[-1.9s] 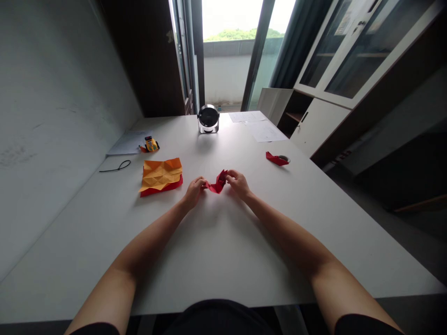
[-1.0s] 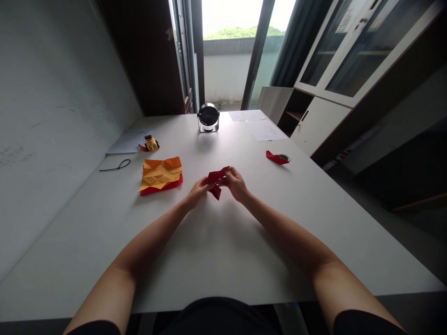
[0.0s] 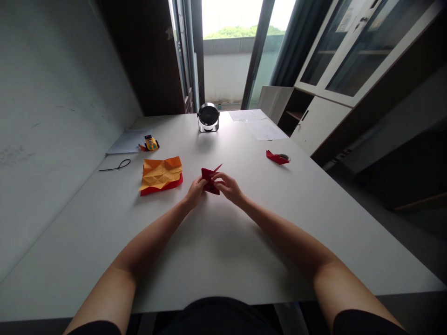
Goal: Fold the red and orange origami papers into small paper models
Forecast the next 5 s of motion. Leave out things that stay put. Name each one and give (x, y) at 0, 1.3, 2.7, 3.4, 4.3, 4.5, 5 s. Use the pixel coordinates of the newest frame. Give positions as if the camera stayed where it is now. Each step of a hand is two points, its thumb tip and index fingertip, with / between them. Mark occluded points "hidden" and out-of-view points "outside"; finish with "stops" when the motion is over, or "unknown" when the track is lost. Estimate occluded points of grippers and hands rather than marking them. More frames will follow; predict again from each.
red origami paper: (210, 181) (214, 173) (210, 175) (215, 174) (215, 170) (215, 170) (203, 168)
left hand: (210, 180)/(213, 179) (205, 177)/(211, 176) (199, 175)/(195, 174) (209, 178)/(203, 176) (208, 177)/(203, 177) (204, 175)/(200, 176) (178, 163)/(175, 164)
right hand: (216, 183)/(214, 181) (226, 172)/(223, 176) (220, 179)/(223, 180) (224, 177)/(225, 180) (225, 176)/(226, 180) (226, 175)/(228, 179) (227, 171)/(230, 173)

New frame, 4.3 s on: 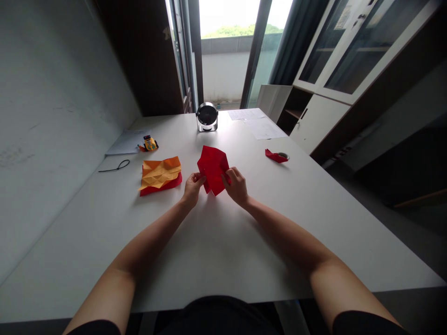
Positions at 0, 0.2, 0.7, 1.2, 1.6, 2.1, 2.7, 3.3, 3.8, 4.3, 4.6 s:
red origami paper: (213, 169) (213, 169) (202, 167) (160, 166) (161, 170) (158, 171) (152, 171) stops
red origami paper: (275, 156) (275, 156) (275, 156) (275, 156) (275, 156) (274, 155) (252, 160) (211, 178) (212, 183) stops
left hand: (206, 177)/(202, 177) (202, 174)/(199, 175) (177, 163)/(173, 164) (147, 160)/(140, 163) (171, 171)/(166, 164) (173, 179)/(171, 169) (198, 178)/(200, 174) (203, 177)/(204, 178) (206, 182)/(206, 182) stops
right hand: (224, 175)/(225, 180) (225, 174)/(227, 178) (226, 170)/(229, 172) (224, 171)/(226, 175) (226, 171)/(228, 173) (280, 159)/(285, 154) (257, 165)/(256, 165) (218, 179)/(216, 181) (219, 184)/(218, 187) stops

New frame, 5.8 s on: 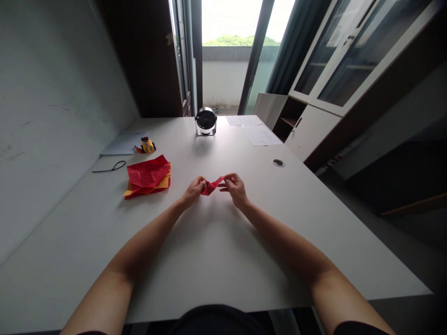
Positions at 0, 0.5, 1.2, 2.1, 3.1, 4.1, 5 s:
left hand: (208, 180)/(207, 185) (214, 187)/(216, 184) (207, 181)/(207, 183) unknown
right hand: (225, 178)/(226, 178) (226, 177)/(227, 177) (226, 181)/(222, 179) (217, 188)/(214, 183) (227, 180)/(229, 177) (226, 178)/(227, 183) (237, 173)/(238, 175)

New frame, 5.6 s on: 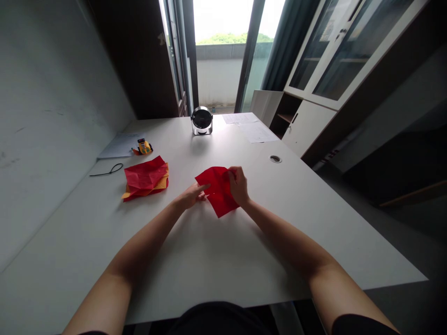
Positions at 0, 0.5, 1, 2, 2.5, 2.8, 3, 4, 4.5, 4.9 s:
red origami paper: (219, 190) (211, 184) (150, 167) (147, 174) stops
left hand: (211, 185)/(212, 185) (202, 178)/(200, 178) (141, 163)/(138, 161) (180, 181)/(181, 170) (202, 194)/(199, 180) stops
right hand: (231, 172)/(228, 172) (233, 172)/(231, 165) (227, 174)/(227, 169) (220, 181)/(217, 181) (210, 193)/(209, 180) (210, 193)/(209, 179) (210, 193)/(209, 179) (208, 201)/(207, 183) stops

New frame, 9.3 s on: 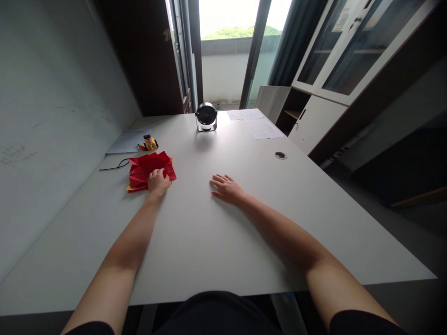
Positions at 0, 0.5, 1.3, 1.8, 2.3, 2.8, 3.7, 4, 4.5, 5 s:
red origami paper: (152, 168) (174, 163) (206, 179) (211, 189) (212, 190) (211, 189) (211, 185) stops
left hand: (167, 175)/(164, 169) (185, 171)/(188, 163) (204, 189)/(208, 182) (207, 189)/(206, 191) (209, 194)/(208, 178) (207, 192)/(207, 178) (198, 182)/(202, 181) (194, 176)/(197, 176) (204, 183)/(206, 177) (211, 193)/(210, 179)
right hand: (213, 193)/(210, 182) (215, 188)/(211, 183) (213, 185)/(208, 184) (213, 191)/(209, 182) (214, 188)/(215, 174) (215, 189)/(214, 176) (223, 183)/(220, 182) (225, 175)/(224, 178) (226, 175)/(225, 166) (212, 191)/(211, 178)

